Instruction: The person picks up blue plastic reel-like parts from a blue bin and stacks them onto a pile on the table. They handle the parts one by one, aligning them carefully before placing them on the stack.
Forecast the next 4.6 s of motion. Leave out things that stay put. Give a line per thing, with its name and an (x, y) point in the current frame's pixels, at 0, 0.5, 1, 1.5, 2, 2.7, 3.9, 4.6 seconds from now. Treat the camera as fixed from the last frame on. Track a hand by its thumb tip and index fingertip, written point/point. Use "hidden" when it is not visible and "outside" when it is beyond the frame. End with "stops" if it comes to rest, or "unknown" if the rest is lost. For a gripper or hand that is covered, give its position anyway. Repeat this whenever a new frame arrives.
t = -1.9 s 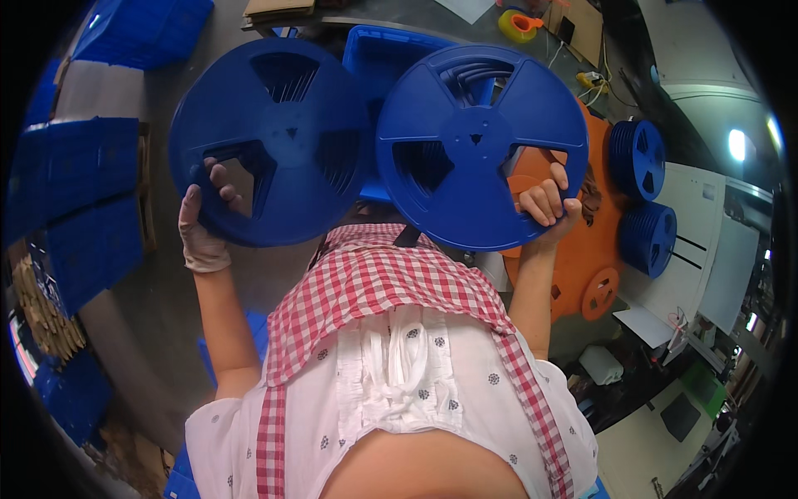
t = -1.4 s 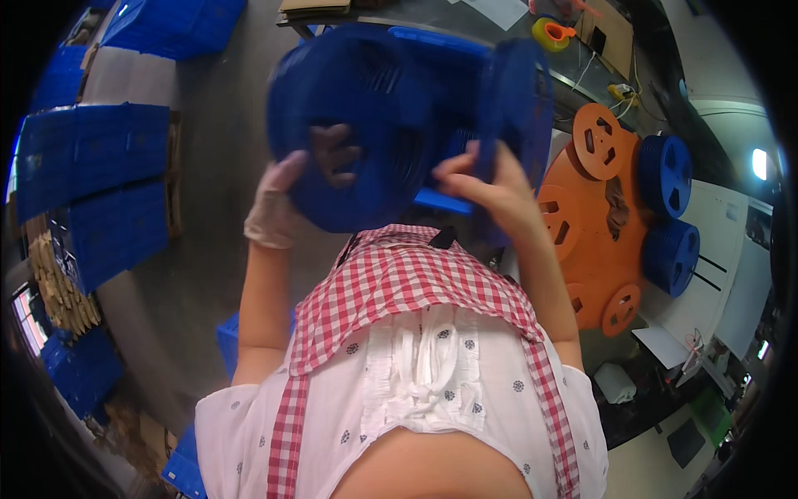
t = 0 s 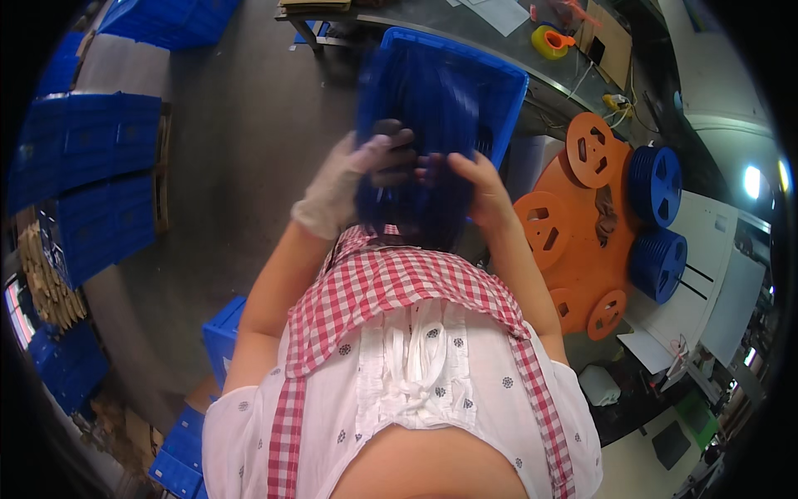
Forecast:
stack of blue plastic reels: (439, 143) (505, 162) (500, 163) (519, 163) (525, 166) (443, 155) (490, 162) (486, 135)
stack of blue plastic reels: (384, 137) (286, 146) (372, 105) (418, 103) (372, 123) (346, 113) (386, 119) (345, 121)
left hand: (382, 133)/(394, 127) (190, 199)/(215, 160) (432, 141)/(403, 112) (505, 165)/(454, 117) (321, 110)/(340, 112) (339, 135)/(365, 116) (441, 192)/(423, 133) (297, 133)/(340, 121)
right hand: (454, 155)/(440, 147) (595, 225)/(592, 201) (596, 236)/(590, 200) (586, 250)/(578, 212) (569, 237)/(568, 207) (518, 168)/(492, 150) (569, 236)/(566, 203) (469, 164)/(468, 142)

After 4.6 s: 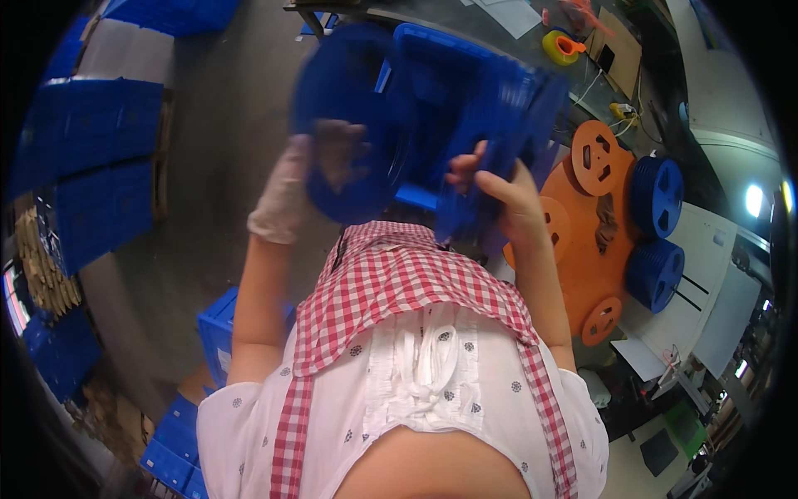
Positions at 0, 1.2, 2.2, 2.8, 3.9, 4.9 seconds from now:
stack of blue plastic reels: (501, 150) (460, 126) (420, 121) (409, 128) stops
left hand: (303, 134)/(347, 122) (407, 218)/(409, 198) (381, 247)/(381, 242) (372, 249)/(373, 244) (351, 219)/(348, 214) (347, 222)/(337, 218)
right hand: (478, 173)/(477, 149) (499, 171)/(501, 151) (432, 149)/(425, 146) (397, 152)/(395, 149) (584, 207)/(593, 203) (648, 195)/(653, 195)

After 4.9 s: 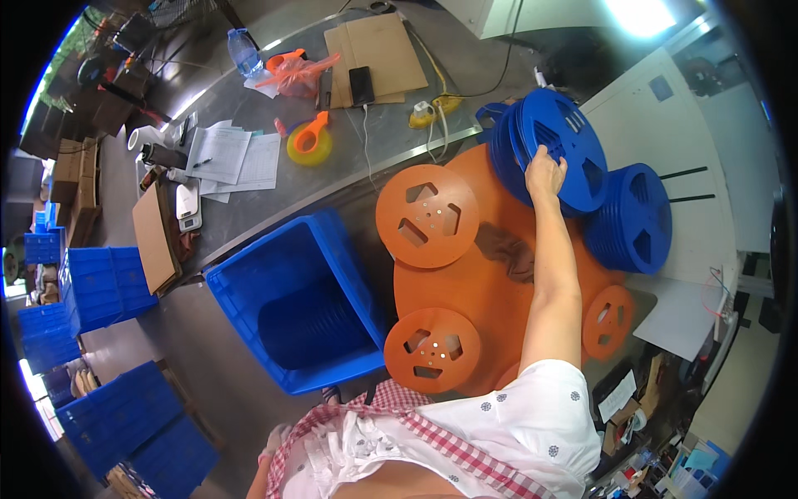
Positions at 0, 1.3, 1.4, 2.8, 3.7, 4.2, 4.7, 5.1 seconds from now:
stack of blue plastic reels: (555, 150) (279, 402) (295, 383) (326, 396) (285, 436) (254, 416) (299, 395) (296, 404)
stack of blue plastic reels: hidden (218, 436) (223, 433) (206, 423) (235, 403) (210, 427) (201, 422) (199, 421)
left hand: (292, 424)/(290, 421) (209, 431)/(213, 421) (215, 429)/(215, 420) (179, 452)/(185, 437) (283, 426)/(257, 411) (184, 442)/(197, 422) (172, 445)/(180, 429) (173, 442)/(182, 428)
right hand: (536, 161)/(541, 153) (306, 439)/(291, 422) (356, 427)/(333, 417) (381, 467)/(386, 454) outside/(311, 492) (262, 467)/(272, 455) (345, 454)/(344, 440) (331, 475)/(332, 461)

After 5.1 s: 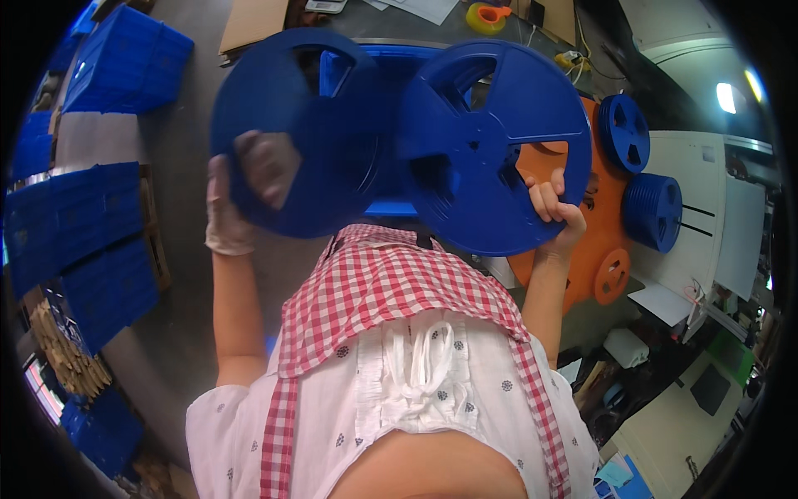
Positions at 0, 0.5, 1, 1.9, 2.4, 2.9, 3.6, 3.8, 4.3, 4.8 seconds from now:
stack of blue plastic reels: (491, 147) (468, 153) (465, 156) (397, 174) (391, 156) (393, 108) (336, 107) (327, 128) (332, 143) (314, 158)
stack of blue plastic reels: (303, 132) (388, 90) (370, 75) hidden hidden hidden hidden hidden hidden hidden
left hand: (210, 160)/(252, 139) (463, 119)/(437, 104) (379, 112)/(377, 102) (334, 159)/(339, 153) (442, 200)/(431, 148) (337, 171)/(317, 167) (355, 193)/(363, 202) (362, 211)/(362, 213) (361, 228)/(362, 223) (310, 210)/(302, 197)
right hand: (562, 203)/(562, 190) (542, 220)/(540, 199) (557, 215)/(549, 205) (484, 171)/(472, 164) (472, 168)/(467, 159) (445, 149)/(448, 138) (401, 126)/(403, 117) (385, 140)/(381, 135) (361, 165)/(366, 159) (338, 170)/(348, 148)

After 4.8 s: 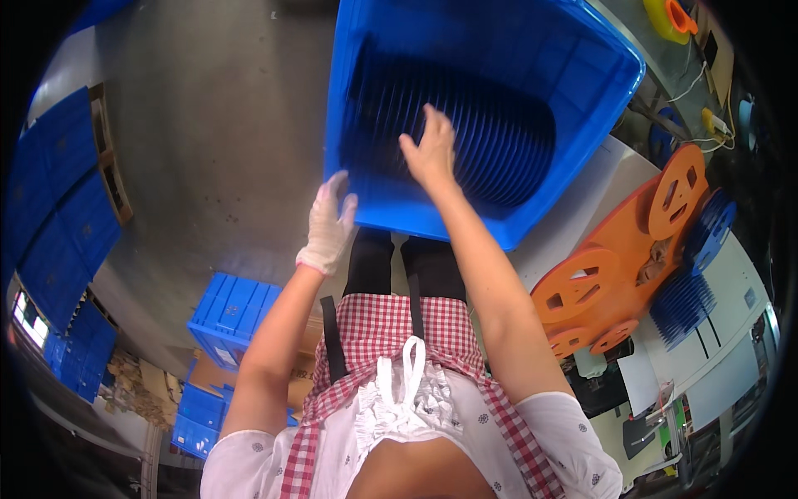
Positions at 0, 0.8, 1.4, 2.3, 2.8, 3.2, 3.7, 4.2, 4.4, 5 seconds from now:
left hand: (350, 197)/(341, 173) (371, 211)/(361, 189) (364, 123)/(342, 106) (354, 124)/(352, 98) (374, 112)/(377, 84) (399, 116)/(389, 94) (400, 118)/(423, 106) (433, 117)/(428, 94) (428, 119)/(453, 107) (467, 128)/(469, 101)
right hand: (405, 136)/(430, 107) (439, 269)/(446, 244) (415, 310)/(438, 282) (416, 305)/(436, 281) (414, 307)/(434, 284) (412, 308)/(433, 285) (410, 311)/(430, 287) stops

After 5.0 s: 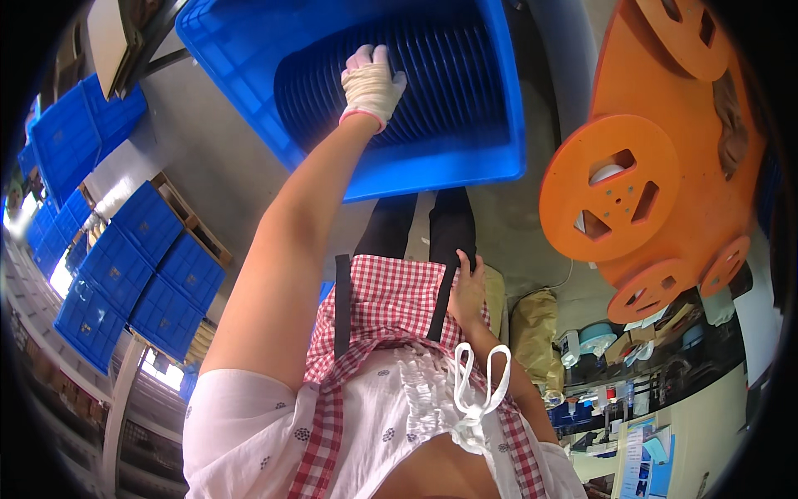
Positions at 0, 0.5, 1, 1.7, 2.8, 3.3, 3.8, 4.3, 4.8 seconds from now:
left hand: (402, 71)/(385, 47) (433, 61)/(417, 56) (444, 70)/(458, 58) (479, 64)/(491, 44) (377, 241)/(378, 228) (337, 286)/(337, 278) (372, 284)/(369, 277) (543, 225)/(541, 182) (274, 432)/(290, 395)
right hand: (443, 276)/(462, 250) (441, 276)/(460, 252) (439, 275)/(458, 252) (441, 279)/(458, 252) (478, 266)/(491, 244) unknown

